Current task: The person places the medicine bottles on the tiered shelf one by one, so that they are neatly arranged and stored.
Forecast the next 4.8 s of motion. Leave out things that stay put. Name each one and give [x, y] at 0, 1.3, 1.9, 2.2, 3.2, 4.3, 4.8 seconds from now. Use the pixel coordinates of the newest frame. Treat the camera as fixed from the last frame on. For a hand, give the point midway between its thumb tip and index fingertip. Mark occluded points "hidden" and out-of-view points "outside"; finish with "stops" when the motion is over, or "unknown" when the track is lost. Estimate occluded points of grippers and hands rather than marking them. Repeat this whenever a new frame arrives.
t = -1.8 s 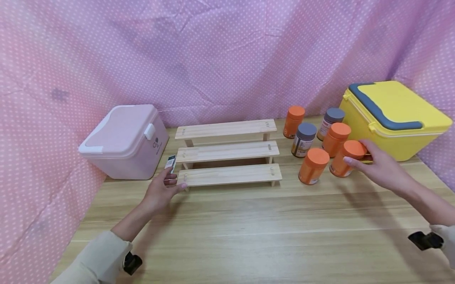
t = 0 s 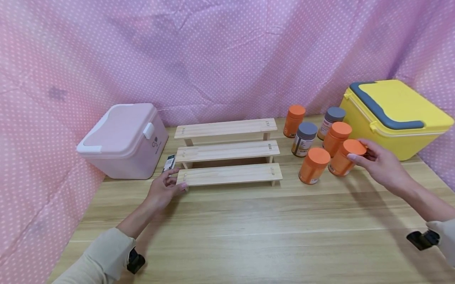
orange medicine bottle: [346, 157] [319, 105] [253, 101] [224, 104] [206, 114] stops
right hand: [352, 150] [325, 99] [252, 90] [218, 93] [198, 106] [318, 124] [329, 143]

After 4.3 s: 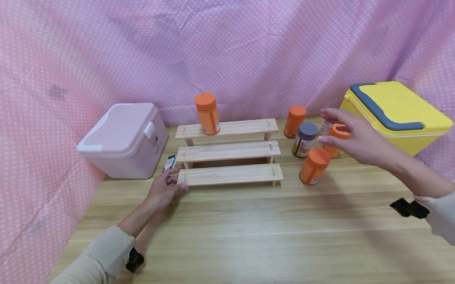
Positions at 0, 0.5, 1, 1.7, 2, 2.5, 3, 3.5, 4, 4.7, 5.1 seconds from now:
orange medicine bottle: [315, 166] [315, 166] [315, 166] [315, 166] [317, 166] [318, 166] [322, 151] [295, 118] [257, 108] [248, 111] [248, 111]
right hand: [320, 125] [330, 143] [327, 151] [321, 157] [320, 158] [322, 156] [330, 140] [301, 107] [257, 95] [245, 98] [257, 96]

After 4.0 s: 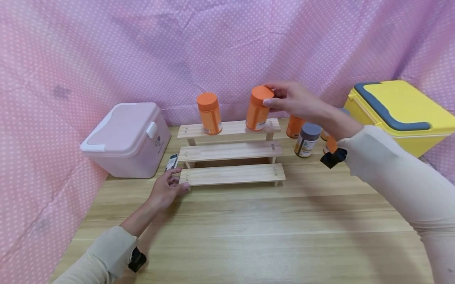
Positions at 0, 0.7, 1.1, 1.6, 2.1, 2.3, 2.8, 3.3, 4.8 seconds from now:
orange medicine bottle: [332, 145] [332, 145] [332, 145] [332, 145] [332, 145] [332, 145] [332, 145] [341, 139] [348, 133]
right hand: [259, 95] [247, 98] [259, 95] [308, 107] [330, 119] [336, 120] [341, 122] [341, 132] [351, 127]

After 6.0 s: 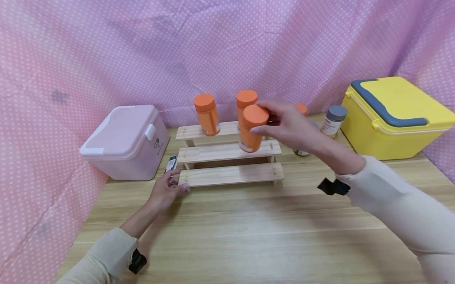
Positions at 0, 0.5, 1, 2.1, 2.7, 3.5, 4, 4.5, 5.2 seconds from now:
orange medicine bottle: [252, 129] [218, 134] [212, 139] stops
gray-capped medicine bottle: [301, 151] [301, 151] [301, 151] [301, 151] [301, 151] [301, 151] [303, 139] [303, 137] [309, 138]
right hand: [249, 121] [210, 127] [205, 134] [218, 129] [297, 120] [313, 123] [305, 128] [305, 128] [316, 127]

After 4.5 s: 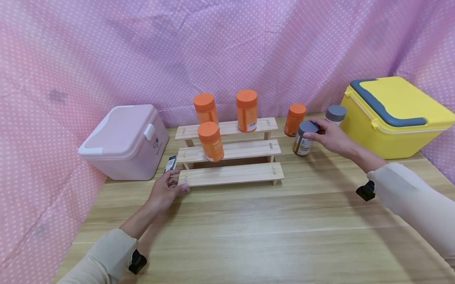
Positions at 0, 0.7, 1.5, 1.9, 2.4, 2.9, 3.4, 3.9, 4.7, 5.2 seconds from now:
gray-capped medicine bottle: [305, 137] [312, 138] [321, 131] [299, 125] [261, 131] [251, 136] stops
right hand: [304, 128] [315, 127] [326, 121] [302, 114] [259, 120] [247, 127] [245, 128] [248, 127] [312, 114] [332, 99]

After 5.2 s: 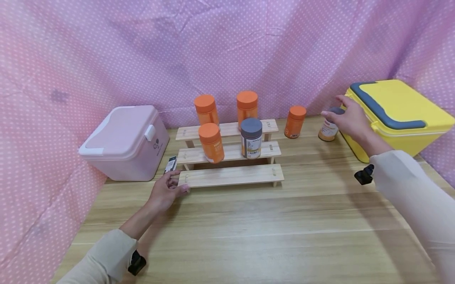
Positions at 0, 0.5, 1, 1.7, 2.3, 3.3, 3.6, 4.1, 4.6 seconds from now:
gray-capped medicine bottle: [330, 125] [330, 125] [331, 125] [331, 130] [325, 141] [244, 167] [224, 167] [219, 169] [216, 168]
right hand: [332, 101] [333, 108] [334, 111] [334, 120] [328, 132] [239, 159] [216, 162] [209, 166] [207, 164]

